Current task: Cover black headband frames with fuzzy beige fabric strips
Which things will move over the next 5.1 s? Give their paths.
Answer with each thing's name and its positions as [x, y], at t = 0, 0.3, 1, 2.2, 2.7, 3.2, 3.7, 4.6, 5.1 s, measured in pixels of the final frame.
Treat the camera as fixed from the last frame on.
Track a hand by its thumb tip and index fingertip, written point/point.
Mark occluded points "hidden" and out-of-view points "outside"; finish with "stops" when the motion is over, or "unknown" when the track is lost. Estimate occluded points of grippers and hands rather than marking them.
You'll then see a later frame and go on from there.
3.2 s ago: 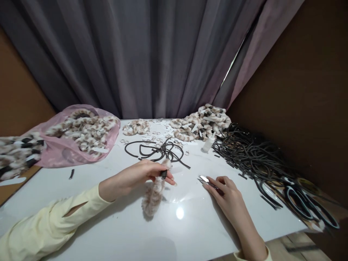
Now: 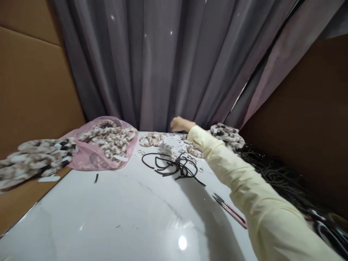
fuzzy beige ring with white tag: [152, 139] [147, 150] [129, 186] [139, 206] [136, 208] [135, 209] [136, 212] [137, 207] [140, 207]
thin fuzzy beige ring: [150, 142] [147, 150] [139, 172] [144, 192] [137, 196] [143, 190] [142, 190] [143, 188] [144, 187]

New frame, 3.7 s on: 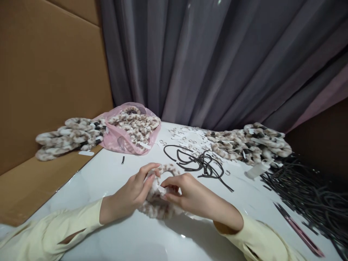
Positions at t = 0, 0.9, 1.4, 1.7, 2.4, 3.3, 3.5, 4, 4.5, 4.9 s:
fuzzy beige ring with white tag: [158, 200] [158, 196] [162, 197] [164, 197] [167, 203] [145, 198] [146, 198] [142, 202] [145, 205] [146, 209]
thin fuzzy beige ring: [164, 181] [165, 179] [166, 178] [165, 178] [168, 177] [166, 174] [166, 174] [168, 174] stops
left hand: [150, 176]/[159, 165] [160, 180]/[158, 179] [155, 191]/[164, 193] [153, 195]/[170, 199] [153, 180]/[158, 177] [161, 181]/[156, 190] [162, 180]/[156, 190] [159, 171]/[149, 183] [161, 172]/[156, 187] [163, 171]/[154, 183]
right hand: [165, 196]/[163, 196] [170, 180]/[164, 187] [168, 184]/[167, 194] [168, 187]/[166, 196] [166, 193]/[173, 196] [167, 180]/[166, 189] [170, 177]/[168, 187] [163, 194]/[166, 203] [165, 187]/[159, 191] [165, 194]/[161, 199]

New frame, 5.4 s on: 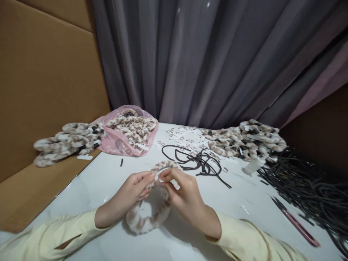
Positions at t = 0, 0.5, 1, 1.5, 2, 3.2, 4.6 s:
fuzzy beige ring with white tag: [148, 210] [151, 213] [157, 217] [156, 213] [156, 205] [218, 163] [206, 200]
thin fuzzy beige ring: [166, 175] [165, 175] [165, 176] [167, 176] [168, 176] [195, 183] [195, 183]
left hand: [160, 173]/[154, 185] [158, 180]/[145, 194] [159, 195]/[153, 204] [151, 196]/[156, 196] [148, 183]/[147, 195] [188, 142]/[176, 144] [205, 183]/[210, 188]
right hand: [166, 181]/[163, 187] [156, 181]/[170, 182] [160, 186]/[169, 186] [158, 189]/[165, 190] [159, 181]/[161, 184] [224, 147]/[217, 147] [235, 173]/[229, 176]

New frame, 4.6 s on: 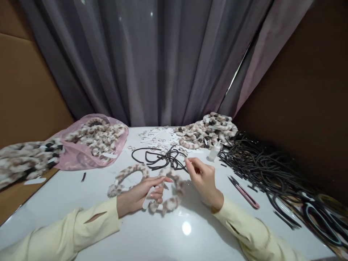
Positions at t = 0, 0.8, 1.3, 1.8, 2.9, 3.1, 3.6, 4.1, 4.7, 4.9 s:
fuzzy beige ring with white tag: [166, 194] [171, 199] [143, 166] [145, 177] [148, 194] [153, 191] [156, 199] stops
black cord strip: [178, 162] [179, 163] [183, 166] [185, 167] [164, 184] [167, 182] [170, 181] [172, 182] [176, 180] [175, 184]
left hand: [165, 178]/[170, 181] [163, 192]/[168, 192] [138, 157]/[145, 155] [147, 161]/[144, 162] [155, 173]/[157, 173] [160, 178]/[164, 170] [161, 180]/[163, 182] [156, 184]/[163, 183] [153, 188]/[163, 186] [154, 191]/[163, 187]
right hand: [186, 162]/[183, 166] [186, 166]/[179, 161] [186, 157]/[184, 155] [193, 151]/[190, 145] [164, 185]/[161, 183] [169, 185]/[161, 183] [168, 182]/[165, 182] [170, 177]/[167, 182] [168, 179]/[166, 184] [164, 186]/[164, 188]

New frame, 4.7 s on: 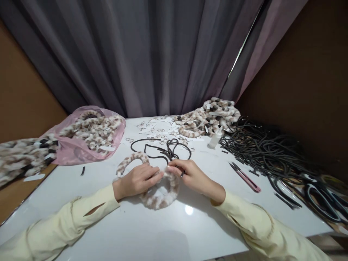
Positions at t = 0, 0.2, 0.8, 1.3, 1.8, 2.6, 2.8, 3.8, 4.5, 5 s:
fuzzy beige ring with white tag: [160, 189] [160, 190] [159, 193] [158, 194] [160, 187] [157, 172] [157, 173] [170, 164] [173, 164] [170, 158]
black cord strip: [177, 170] [176, 174] [174, 177] [176, 184] [177, 183] [182, 164] [180, 163] [203, 169] [209, 165] [202, 161]
left hand: [153, 178]/[163, 177] [154, 182]/[163, 178] [151, 175]/[163, 176] [159, 175]/[162, 177] [158, 155]/[163, 166] [159, 163]/[156, 179] [159, 166]/[158, 176] [179, 143]/[173, 151] [181, 140]/[172, 152] [184, 153]/[174, 150]
right hand: [168, 169]/[167, 174] [165, 176]/[164, 178] [172, 174]/[166, 180] [171, 178]/[165, 176] [175, 172]/[169, 169] [177, 161]/[179, 164] [177, 158]/[185, 160] [188, 143]/[182, 152] [186, 141]/[183, 149] [188, 141]/[181, 151]

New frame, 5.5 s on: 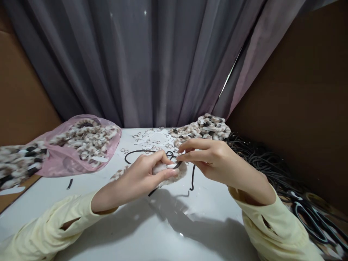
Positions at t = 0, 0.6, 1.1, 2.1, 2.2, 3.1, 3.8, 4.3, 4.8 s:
fuzzy beige ring with white tag: [167, 172] [169, 171] [170, 171] [168, 174] [167, 175] [164, 177] [167, 170] [160, 165] [157, 163]
black cord strip: [193, 172] [181, 166] [180, 162] [178, 159] [176, 158] [165, 185] stops
left hand: [178, 170]/[168, 171] [172, 172]/[170, 166] [173, 174]/[172, 167] [172, 167]/[169, 164] [174, 165]/[168, 166] [176, 164]/[165, 165] [163, 169]/[177, 160] [167, 147]/[163, 150] [165, 145]/[161, 146]
right hand: [190, 154]/[178, 163] [186, 153]/[176, 161] [182, 152]/[185, 158] [274, 141]/[259, 159] [221, 150]/[217, 153] [177, 155]/[167, 161] [179, 156]/[172, 159] [178, 150]/[172, 152] [162, 158]/[165, 168]

